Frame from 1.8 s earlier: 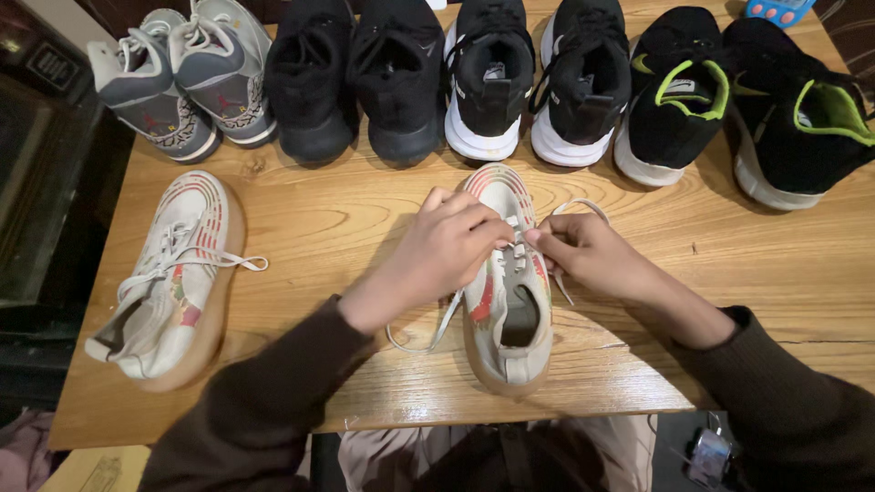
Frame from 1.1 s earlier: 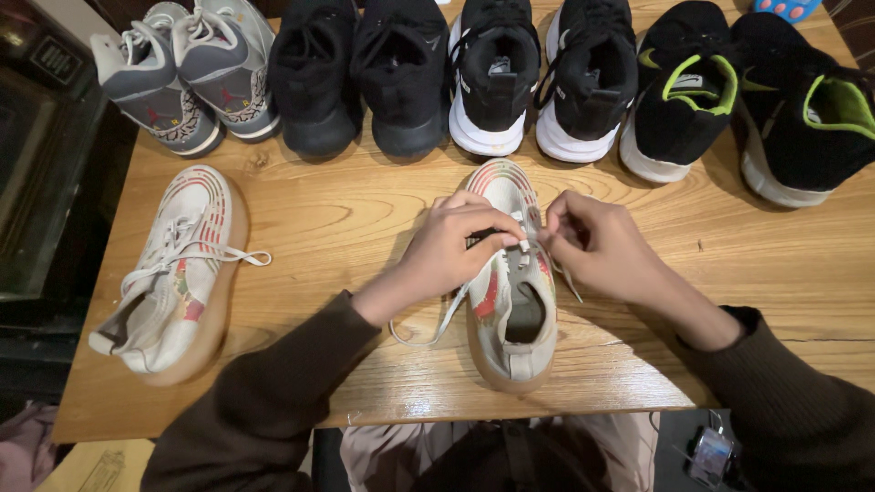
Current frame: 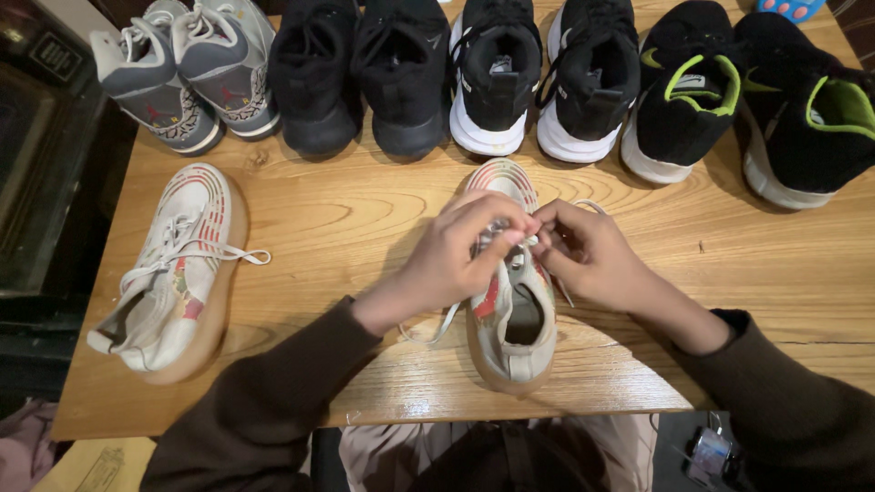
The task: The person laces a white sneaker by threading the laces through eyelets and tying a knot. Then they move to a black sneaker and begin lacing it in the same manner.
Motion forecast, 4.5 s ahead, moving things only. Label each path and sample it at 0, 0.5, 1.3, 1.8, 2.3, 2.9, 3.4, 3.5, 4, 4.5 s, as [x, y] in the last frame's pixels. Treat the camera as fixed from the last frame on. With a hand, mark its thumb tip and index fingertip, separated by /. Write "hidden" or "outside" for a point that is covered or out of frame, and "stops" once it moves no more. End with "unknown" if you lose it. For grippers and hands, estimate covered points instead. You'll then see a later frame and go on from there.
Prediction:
white shoelace: [522, 242] [502, 245] [513, 262] [517, 257] [517, 252] [523, 246] [515, 242] [514, 243] [508, 245] [506, 242]
left hand: [520, 238]/[521, 230] [476, 258]/[468, 248] [518, 271]/[497, 266] [492, 359]/[490, 352] [517, 280]/[497, 285] [501, 249]/[498, 245] [501, 273]/[510, 261] [501, 275]/[503, 264] [483, 271]/[482, 260] [481, 269]/[479, 259]
right hand: [540, 253]/[532, 236] [535, 250]/[529, 239] [559, 249]/[557, 244] [560, 296]/[568, 281] [559, 273]/[561, 264] [573, 218]/[559, 212] [502, 203]/[491, 182] [502, 204]/[490, 190] [513, 219]/[500, 207] [521, 229]/[505, 224]

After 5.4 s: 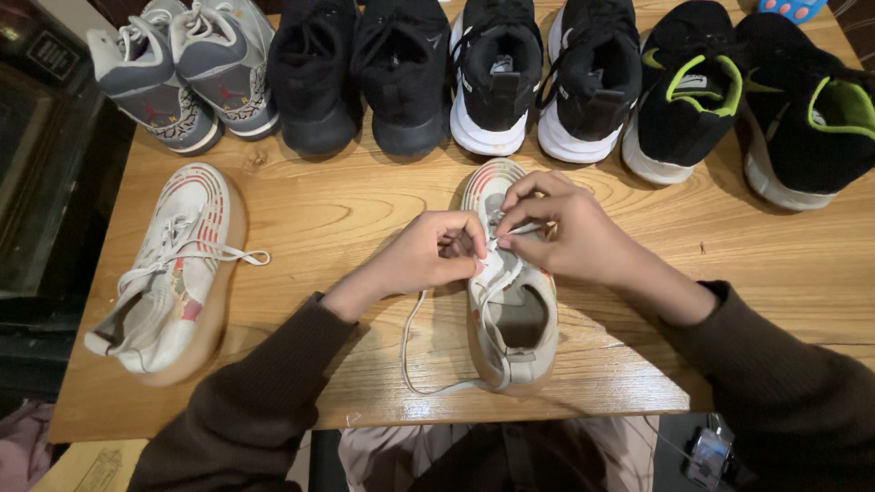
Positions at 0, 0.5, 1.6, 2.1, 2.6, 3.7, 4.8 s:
left hand: [481, 270]/[477, 260] [481, 271]/[477, 261] [490, 259]/[486, 251] [487, 252]/[482, 245] [490, 263]/[484, 254] [255, 119]/[262, 116] [471, 275]/[464, 285]
right hand: [511, 247]/[501, 233] [507, 242]/[500, 232] [503, 254]/[496, 238] [517, 253]/[505, 237] [508, 259]/[505, 247] [576, 240]/[593, 258] [648, 274]/[634, 240]

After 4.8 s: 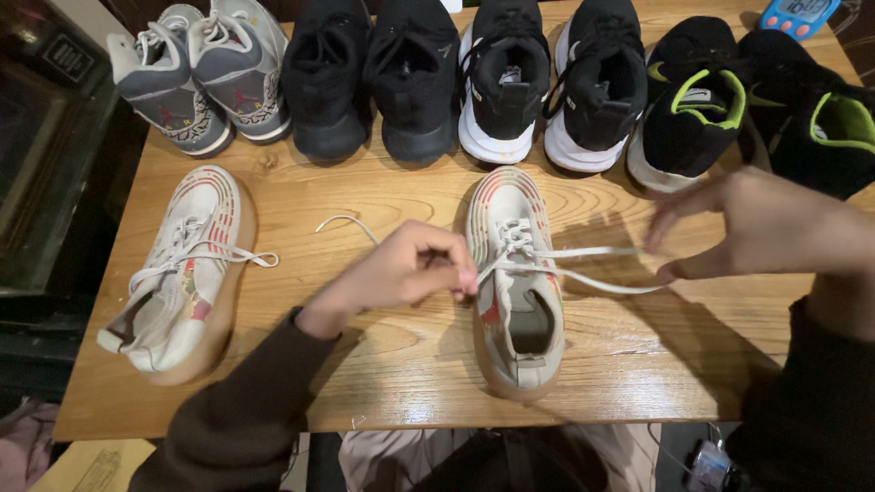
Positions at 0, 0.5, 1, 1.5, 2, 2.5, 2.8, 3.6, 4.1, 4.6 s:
left hand: [478, 282]/[470, 291] [497, 277]/[489, 275] [480, 277]/[477, 278] [398, 235]/[399, 230] [347, 220]/[342, 209] [316, 210]/[322, 206] [324, 212]/[325, 213] [501, 237]/[507, 226] [513, 247]/[518, 242] [512, 266]/[523, 259]
right hand: [652, 283]/[639, 249] [569, 270]/[567, 275] [745, 246]/[730, 250] [674, 253]/[658, 236] [533, 286]/[554, 269] [552, 276]/[555, 250] [544, 303]/[563, 281] [554, 299]/[567, 280] [563, 288]/[560, 278] [559, 286]/[559, 286]

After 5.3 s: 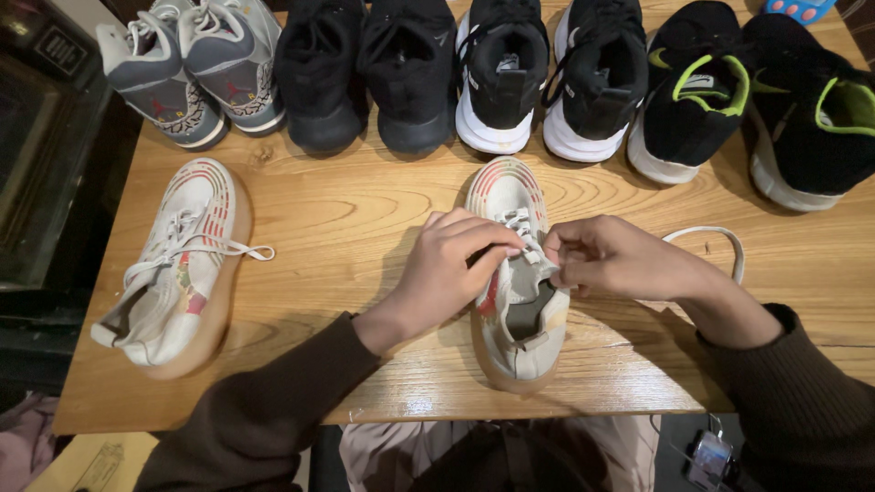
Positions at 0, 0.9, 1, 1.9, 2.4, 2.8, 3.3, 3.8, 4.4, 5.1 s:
left hand: [511, 253]/[515, 249] [524, 271]/[531, 259] [523, 269]/[527, 260] [458, 427]/[469, 431] [453, 359]/[445, 372] [438, 389]/[445, 398] [493, 235]/[502, 223] [484, 185]/[492, 195] [451, 198]/[459, 200] [520, 284]/[486, 259]
right hand: [556, 279]/[557, 278] [557, 271]/[552, 276] [556, 273]/[552, 275] [551, 251]/[542, 245] [565, 307]/[563, 290] [556, 303]/[560, 305] [606, 198]/[586, 187] [645, 225]/[634, 227] [599, 181]/[606, 147] [537, 232]/[529, 221]

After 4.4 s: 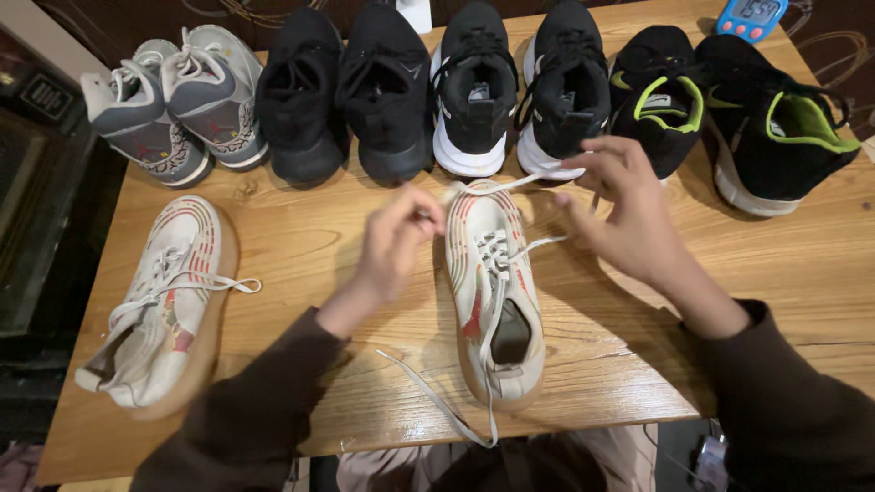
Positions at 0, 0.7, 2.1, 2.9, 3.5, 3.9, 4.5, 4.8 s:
white shoelace: [505, 258] [490, 256] [481, 272] [480, 280] [481, 282] [474, 281] [471, 275] [480, 280]
left hand: [424, 222]/[432, 225] [494, 303]/[461, 279] [465, 288]/[451, 286] [467, 290]/[456, 286] [477, 294]/[465, 286] [458, 278]/[447, 275] [149, 146]/[163, 165] [303, 173]/[298, 157]
right hand: [564, 200]/[567, 168] [508, 251]/[500, 241] [491, 270]/[479, 264] [486, 287]/[474, 271] [488, 287]/[477, 272] [493, 289]/[479, 266] [530, 339]/[509, 335] [617, 280]/[616, 290]

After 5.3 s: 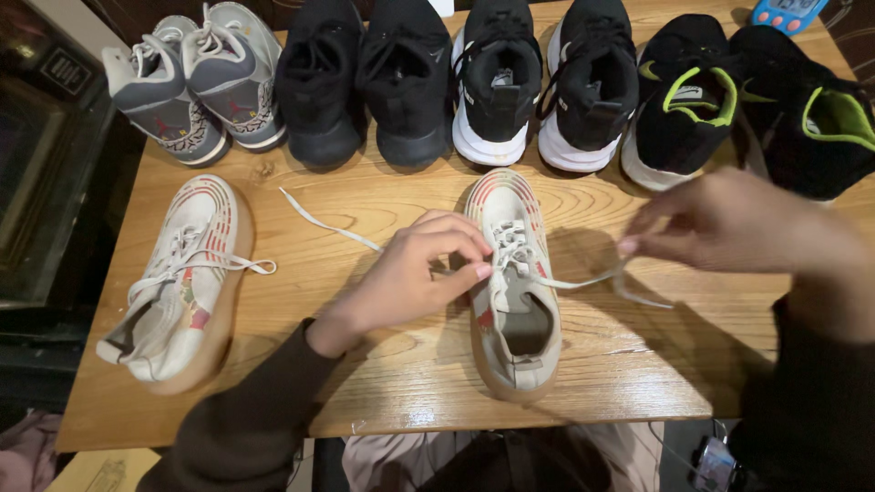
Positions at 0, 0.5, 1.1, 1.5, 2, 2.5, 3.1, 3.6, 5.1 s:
white shoelace: [511, 264] [510, 264] [510, 266] [510, 265] [512, 244] [516, 235] [525, 226] [504, 237] [504, 233]
left hand: [486, 273]/[477, 269] [479, 291]/[478, 298] [444, 336]/[436, 341] [466, 301]/[459, 305] [489, 249]/[498, 232] [510, 220]/[519, 217] [533, 266]/[542, 254] [512, 246]/[519, 241] [504, 264]/[499, 244]
right hand: [637, 241]/[633, 234] [546, 291]/[554, 290] [565, 303]/[577, 300] [577, 318]/[569, 334] [547, 244]/[533, 196] [548, 183]/[526, 192] [545, 170]/[524, 183] [522, 260]/[502, 224] [535, 257]/[520, 233]

